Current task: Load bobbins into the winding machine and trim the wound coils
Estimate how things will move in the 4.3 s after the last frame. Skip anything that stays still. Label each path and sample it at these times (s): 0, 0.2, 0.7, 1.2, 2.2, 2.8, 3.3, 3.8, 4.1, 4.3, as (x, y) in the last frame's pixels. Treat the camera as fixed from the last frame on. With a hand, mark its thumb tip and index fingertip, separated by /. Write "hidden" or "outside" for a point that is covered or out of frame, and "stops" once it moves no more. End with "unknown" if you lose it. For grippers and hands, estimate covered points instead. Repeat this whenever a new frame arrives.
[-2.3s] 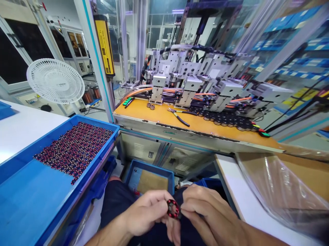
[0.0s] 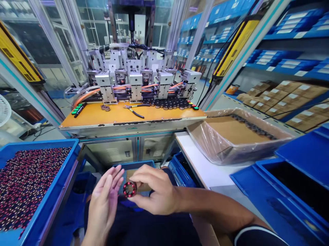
red wound stator coil: (130, 189) (131, 184) (128, 187) (130, 188) (117, 189) (103, 187) (110, 185) (108, 188) stops
cutting pliers with green-black handles: (134, 111) (134, 111) (134, 111) (134, 111) (131, 109) (140, 128) (143, 203) (138, 203) (139, 203) (140, 199)
left hand: (110, 178)/(112, 175) (123, 194)/(118, 184) (131, 196)/(132, 185) (128, 195)/(129, 189) (114, 198)/(119, 193) (101, 197)/(102, 192) (109, 194)/(112, 188) (107, 198)/(109, 191) (109, 198)/(111, 191) (109, 197)/(112, 194)
right hand: (129, 198)/(129, 185) (136, 187)/(134, 181) (134, 202)/(134, 191) (148, 183)/(149, 187) (130, 117)/(131, 111) (147, 138)/(139, 129) (152, 230)/(129, 194) (146, 229)/(133, 220) (149, 223)/(141, 219) (150, 222)/(136, 210)

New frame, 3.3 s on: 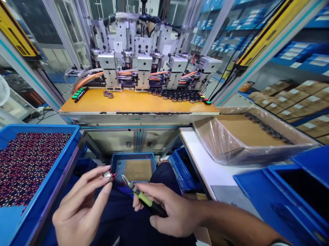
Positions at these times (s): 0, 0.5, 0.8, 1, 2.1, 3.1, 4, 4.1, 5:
red wound stator coil: (109, 176) (107, 179) (109, 179) (110, 180) (111, 185) (108, 184) outside (6, 227) hidden
cutting pliers with green-black handles: (143, 197) (135, 197) (138, 196) (140, 192) (137, 202) (137, 104) (136, 100) stops
left hand: (108, 185)/(111, 180) (106, 189)/(108, 183) (107, 189)/(110, 183) (108, 188)/(111, 186) (106, 199)/(93, 196) (104, 190)/(105, 179) (4, 235)/(0, 233) (17, 217)/(18, 219) (29, 159)/(24, 145)
right hand: (151, 225)/(129, 187) (146, 225)/(132, 215) (149, 218)/(141, 214) (150, 217)/(136, 204) (150, 238)/(138, 229) (142, 118)/(134, 102) unknown

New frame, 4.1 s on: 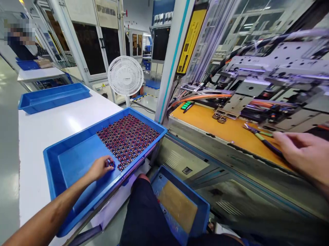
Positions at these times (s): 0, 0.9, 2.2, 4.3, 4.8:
copper wound stator coil: (222, 120) (222, 120) (231, 184) (231, 232) (242, 245)
left hand: (116, 162)/(114, 163) (148, 137)/(147, 125) (248, 199)/(224, 162) outside/(244, 217) outside/(247, 222)
right hand: (273, 132)/(269, 139) (270, 136)/(272, 143) outside/(325, 175) outside outside

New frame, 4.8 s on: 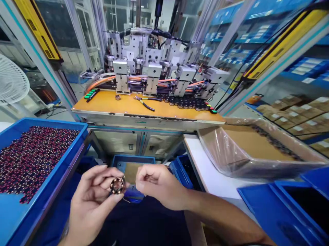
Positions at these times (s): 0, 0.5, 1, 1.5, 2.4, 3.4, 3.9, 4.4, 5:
copper wound stator coil: (118, 185) (131, 184) (135, 191) (141, 207) (138, 205) (133, 210) (134, 211) (140, 198) (142, 192)
left hand: (120, 189)/(107, 171) (129, 194)/(129, 178) (136, 195)/(133, 184) (141, 213)/(142, 192) (138, 217)/(139, 197) (134, 233)/(138, 204) (129, 232)/(139, 205) (141, 223)/(141, 184) (138, 223)/(134, 202)
right hand: (131, 188)/(141, 188) (130, 186)/(140, 188) (141, 195)/(145, 188) (135, 204)/(136, 197) (146, 199)/(146, 208) (157, 202)/(156, 204) (144, 219)/(143, 208) (151, 202)/(148, 202) (152, 188)/(148, 194)

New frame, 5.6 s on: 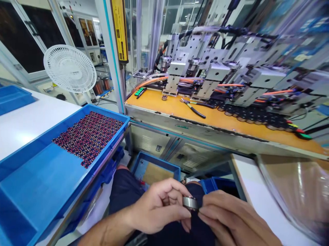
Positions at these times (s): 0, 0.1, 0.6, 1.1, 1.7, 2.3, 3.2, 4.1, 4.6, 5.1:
copper wound stator coil: (190, 203) (188, 196) (191, 217) (193, 215) (189, 205) (181, 186) (180, 183) (187, 184) (186, 185) (187, 190)
left hand: (191, 215)/(190, 203) (190, 218)/(186, 200) (185, 214)/(188, 207) (174, 200)/(185, 196) (163, 196)/(167, 187) (177, 194)/(163, 187) (171, 179)/(170, 175) (181, 191)/(187, 180) (178, 190)/(183, 184) (182, 198)/(191, 193)
right hand: (205, 212)/(201, 215) (205, 207)/(198, 208) (212, 222)/(205, 224) (215, 215)/(204, 218) (206, 203)/(201, 211) (194, 181)/(196, 193) (186, 197)/(180, 184) (201, 204)/(196, 192) (228, 196)/(224, 197) (201, 194)/(203, 203)

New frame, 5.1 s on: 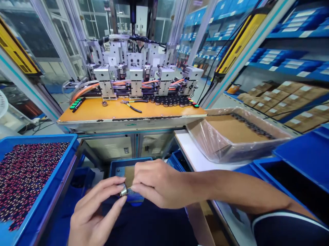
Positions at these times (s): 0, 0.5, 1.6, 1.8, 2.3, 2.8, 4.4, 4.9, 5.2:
cutting pliers with green-black handles: (132, 107) (130, 106) (139, 197) (137, 196) (136, 193) (144, 198) (130, 186) (126, 106) (129, 108)
copper wound stator coil: (123, 190) (108, 186) (108, 179) (107, 181) (108, 181) (109, 186) (100, 188) (90, 204) outside
left hand: (123, 199)/(125, 191) (108, 195)/(109, 192) (106, 189)/(108, 184) (106, 189)/(108, 184) (107, 190)/(108, 185) (108, 197)/(92, 196) (101, 194)/(96, 189) (74, 208)/(85, 198) outside
right hand: (131, 188)/(138, 193) (127, 111)/(129, 105) (147, 215)/(128, 186) (143, 214)/(125, 186) (143, 209)/(131, 207) (151, 224)/(130, 206) (140, 210)/(133, 202) (127, 115)/(122, 105) (124, 110)/(128, 107)

